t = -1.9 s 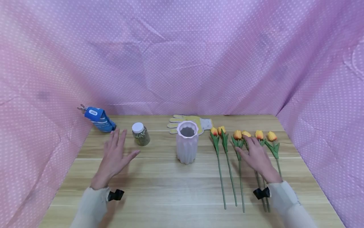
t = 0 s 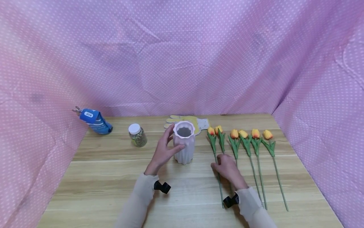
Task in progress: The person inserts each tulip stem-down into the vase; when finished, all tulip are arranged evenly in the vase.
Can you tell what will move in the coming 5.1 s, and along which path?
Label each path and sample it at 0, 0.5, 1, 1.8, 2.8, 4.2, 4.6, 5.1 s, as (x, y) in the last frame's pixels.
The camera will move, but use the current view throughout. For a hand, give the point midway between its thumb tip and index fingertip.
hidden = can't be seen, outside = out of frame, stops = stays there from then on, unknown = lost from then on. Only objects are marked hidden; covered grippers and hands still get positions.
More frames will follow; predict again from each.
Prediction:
yellow-orange tulip: (216, 155) (215, 155) (214, 155) (213, 154) (216, 151) (234, 144) (243, 139) (250, 134)
right hand: (214, 165) (215, 163) (214, 164) (211, 161) (215, 153) (235, 142) (244, 138) (251, 134)

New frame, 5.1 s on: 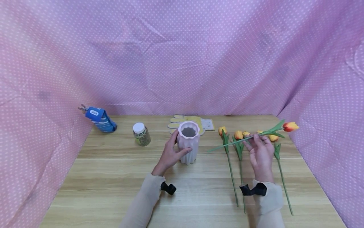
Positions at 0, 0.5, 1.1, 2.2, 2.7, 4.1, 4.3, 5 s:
yellow-orange tulip: (255, 136) (262, 129) (258, 120) (240, 109) (228, 107) (196, 108) (192, 110) (186, 124)
right hand: (257, 135) (262, 128) (259, 117) (235, 109) (223, 108) (192, 112) (188, 115) (182, 124)

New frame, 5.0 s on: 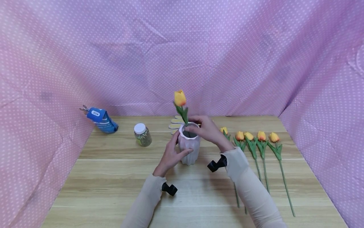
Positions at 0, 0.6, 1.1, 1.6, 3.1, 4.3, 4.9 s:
yellow-orange tulip: (226, 136) (226, 136) (226, 136) (226, 136) (226, 136) (229, 156) (229, 155)
right hand: (183, 124) (203, 116) (221, 120) (233, 131) (231, 153) (228, 160) (227, 159)

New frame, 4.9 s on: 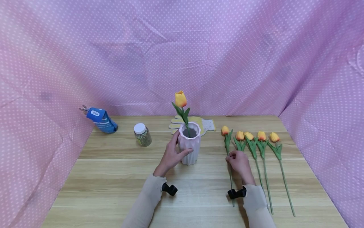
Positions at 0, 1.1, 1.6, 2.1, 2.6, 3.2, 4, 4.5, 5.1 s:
yellow-orange tulip: (229, 155) (233, 146) (239, 144) (243, 143) (248, 142) (252, 139) (258, 135) (261, 130) (257, 123)
right hand: (227, 159) (232, 148) (237, 146) (242, 143) (247, 141) (251, 139) (258, 134) (261, 129) (257, 121)

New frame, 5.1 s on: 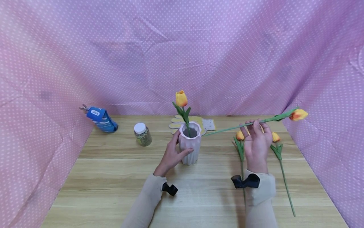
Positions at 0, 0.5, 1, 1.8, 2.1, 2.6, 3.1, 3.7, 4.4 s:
yellow-orange tulip: (258, 123) (255, 118) (255, 116) (249, 114) (241, 110) (231, 103) (219, 102) (215, 100) (200, 107)
right hand: (258, 121) (252, 117) (250, 115) (237, 113) (228, 111) (220, 106) (211, 106) (207, 105) (194, 114)

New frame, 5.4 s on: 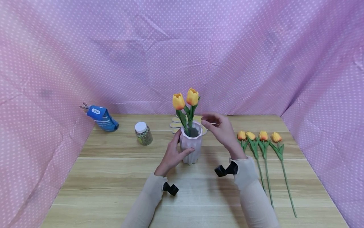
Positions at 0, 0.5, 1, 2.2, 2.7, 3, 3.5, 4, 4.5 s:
yellow-orange tulip: (243, 150) (243, 150) (243, 150) (243, 150) (243, 150) (243, 150) (243, 161) stops
right hand: (202, 119) (222, 117) (238, 125) (246, 151) (244, 155) (244, 158) (242, 165) stops

